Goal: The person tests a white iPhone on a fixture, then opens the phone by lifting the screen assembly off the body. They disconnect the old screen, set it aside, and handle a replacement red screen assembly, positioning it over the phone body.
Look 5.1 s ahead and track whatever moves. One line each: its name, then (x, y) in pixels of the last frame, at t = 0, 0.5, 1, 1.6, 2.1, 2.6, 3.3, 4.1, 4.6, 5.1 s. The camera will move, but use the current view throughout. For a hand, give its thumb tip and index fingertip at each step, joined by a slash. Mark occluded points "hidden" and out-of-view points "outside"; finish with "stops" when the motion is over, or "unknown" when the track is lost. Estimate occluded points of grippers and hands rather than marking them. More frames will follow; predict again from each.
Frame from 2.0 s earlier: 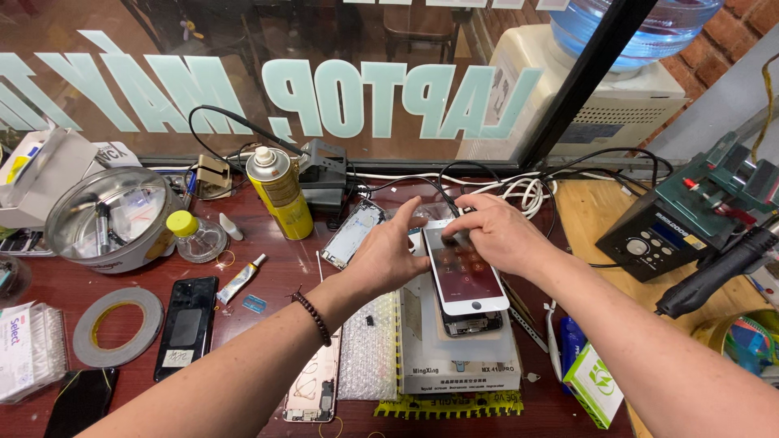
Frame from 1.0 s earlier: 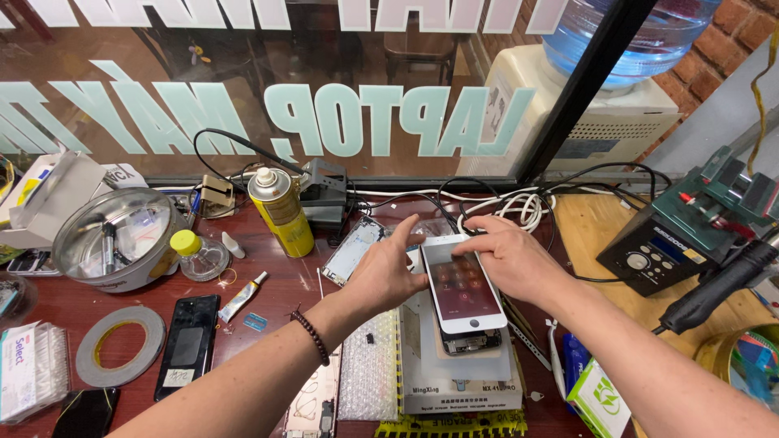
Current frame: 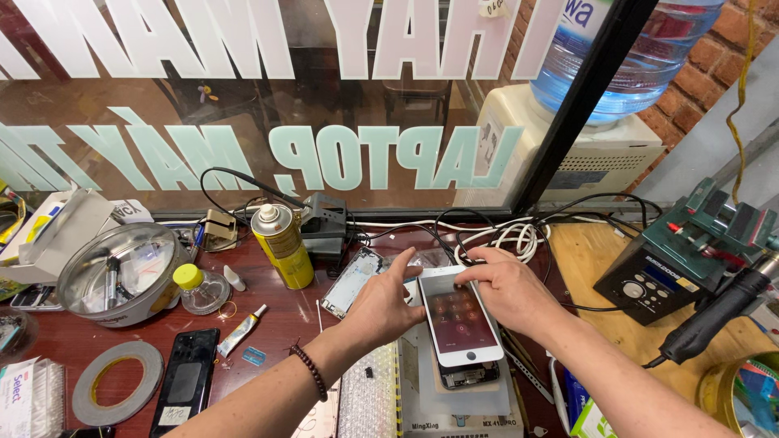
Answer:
right hand: (485, 285)/(462, 282) (491, 296)/(463, 293) (507, 304)/(479, 303) (510, 330)/(480, 330) (502, 337)/(471, 339) (483, 313)/(451, 313) (479, 303)/(452, 304) (480, 271)/(453, 272) (495, 317)/(486, 288) (473, 374)/(466, 315)

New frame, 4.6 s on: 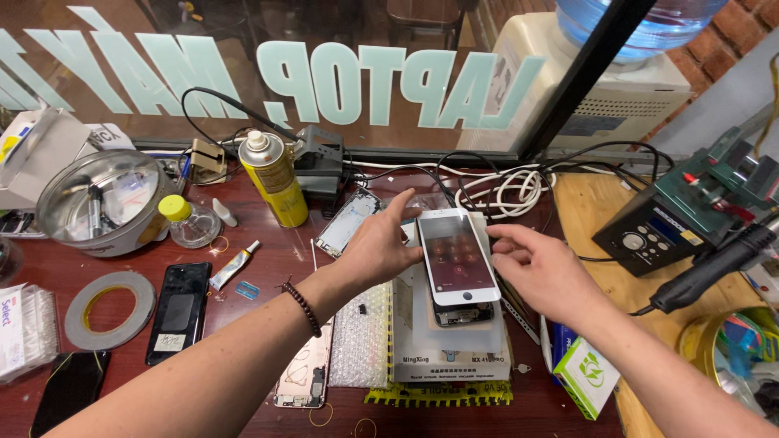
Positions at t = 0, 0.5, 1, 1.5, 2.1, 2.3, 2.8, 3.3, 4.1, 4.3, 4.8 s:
right hand: (492, 262)/(485, 233) (466, 314)/(463, 258) (468, 308)/(463, 268) (464, 315)/(463, 253) (475, 320)/(478, 233) (482, 316)/(484, 232) (491, 300)/(493, 249) (494, 299)/(495, 261) (482, 307)/(484, 268) (481, 308)/(484, 268) (476, 314)/(481, 271)

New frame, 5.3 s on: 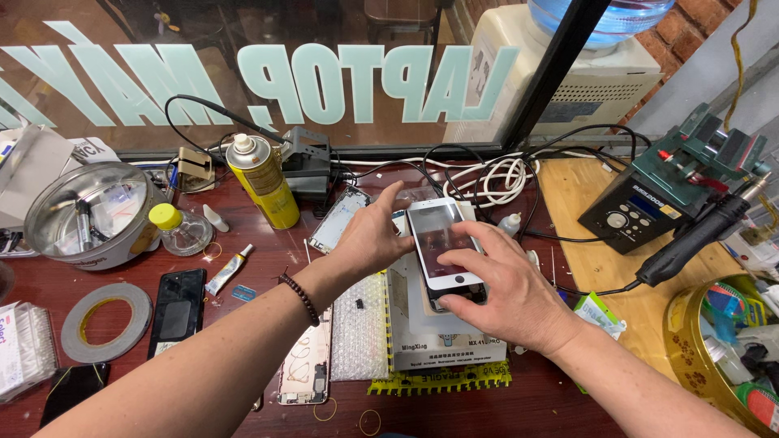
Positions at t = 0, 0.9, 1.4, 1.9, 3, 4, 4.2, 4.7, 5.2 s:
right hand: (448, 305)/(446, 260) (474, 251)/(472, 226) (481, 241)/(476, 214) (471, 228)/(446, 217) (482, 232)/(447, 226) (469, 234)/(438, 230) (464, 237)/(446, 219) (465, 302)/(462, 253) (473, 291)/(474, 261)

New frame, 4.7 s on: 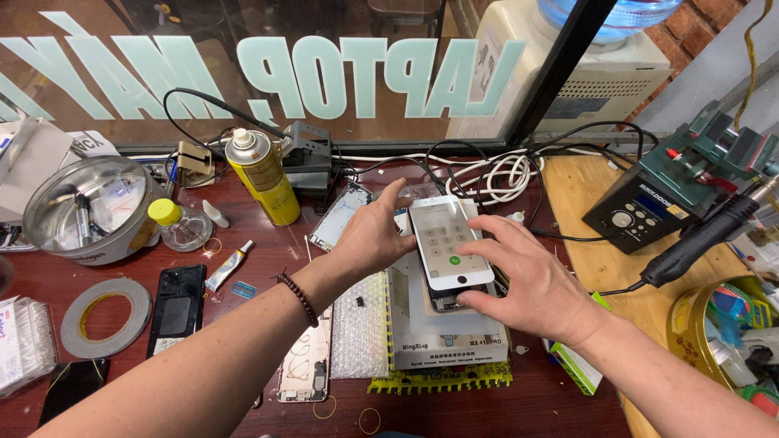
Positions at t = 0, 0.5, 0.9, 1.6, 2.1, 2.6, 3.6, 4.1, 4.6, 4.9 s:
white iPhone screen assembly: (450, 243) (450, 242) (450, 243) (453, 235) (447, 186) (448, 164) (448, 168) (450, 175) (450, 188) (451, 204)
left hand: (419, 242)/(398, 178) (417, 241)/(399, 179) (414, 242)/(400, 178) (421, 239)/(408, 179) (428, 202)/(423, 197) (421, 191)/(422, 194) (418, 195)/(423, 192) (418, 200)/(425, 193) (418, 207)/(424, 197) (417, 212)/(420, 197)
right hand: (467, 303)/(464, 253) (475, 291)/(477, 261) (476, 291)/(477, 259) (481, 273)/(484, 248) (477, 188)/(489, 160) (475, 235)/(472, 222) (469, 236)/(473, 205) (469, 231)/(474, 201) (467, 231)/(474, 205) (469, 229)/(474, 213)

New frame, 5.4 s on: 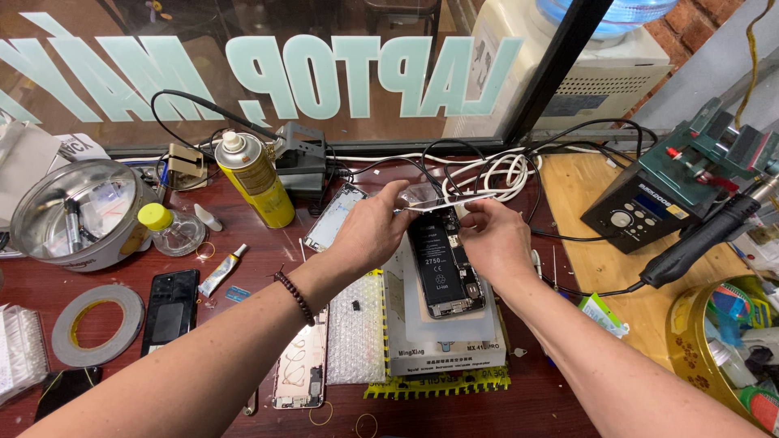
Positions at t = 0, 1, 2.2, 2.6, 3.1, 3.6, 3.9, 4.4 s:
right hand: (466, 230)/(468, 209) (467, 229)/(466, 211) (468, 228)/(467, 206) (468, 228)/(467, 206) (467, 228)/(467, 206) (469, 227)/(465, 213) (478, 190)/(449, 186) (463, 188)/(432, 201)

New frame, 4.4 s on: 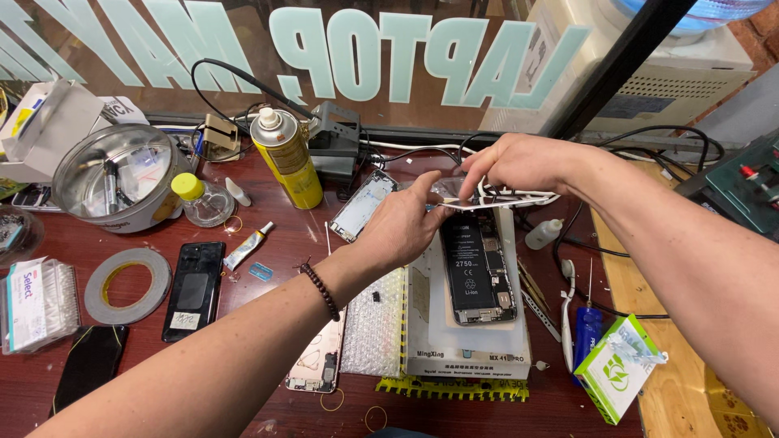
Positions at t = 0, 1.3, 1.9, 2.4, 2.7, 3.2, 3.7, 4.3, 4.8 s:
white iPhone screen assembly: (493, 200) (492, 197) (491, 173) (488, 162) (478, 163) (480, 158) (486, 158) (491, 160) (493, 158)
left hand: (446, 208)/(436, 172) (446, 209)/(447, 178) (448, 198)/(449, 195) (449, 191)/(450, 191) (444, 192)/(449, 187) (444, 190)/(449, 185) (449, 190)/(454, 185) (452, 190)/(452, 191) (453, 190)/(451, 191)
right hand: (501, 187)/(466, 197) (511, 168)/(487, 171) (520, 259)/(519, 242) (506, 270)/(505, 254) (499, 269)/(495, 255) (500, 269)/(498, 256) (504, 271)/(501, 256) (519, 241)/(526, 215) (505, 218)/(521, 182)

